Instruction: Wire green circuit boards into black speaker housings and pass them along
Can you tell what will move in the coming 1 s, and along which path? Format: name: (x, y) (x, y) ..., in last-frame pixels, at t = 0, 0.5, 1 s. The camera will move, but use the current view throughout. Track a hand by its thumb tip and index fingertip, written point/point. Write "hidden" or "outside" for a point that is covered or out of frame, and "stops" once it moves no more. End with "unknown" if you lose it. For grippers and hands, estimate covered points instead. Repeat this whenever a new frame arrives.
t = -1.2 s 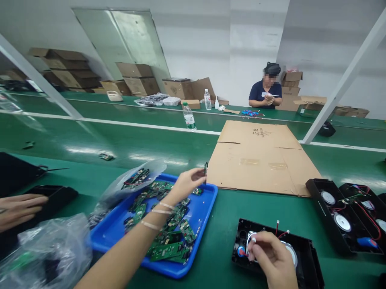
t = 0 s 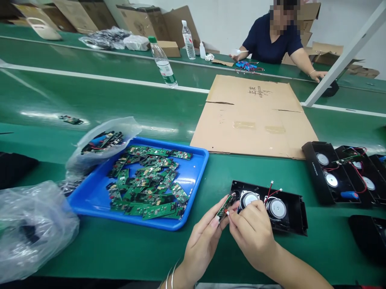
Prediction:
small green circuit board: (226, 207) (231, 206) (234, 211)
left hand: (216, 218)/(226, 199) (224, 221)/(231, 201) (220, 229)/(233, 211)
right hand: (234, 216)/(227, 219) (239, 221)/(229, 213) (246, 230)/(231, 218)

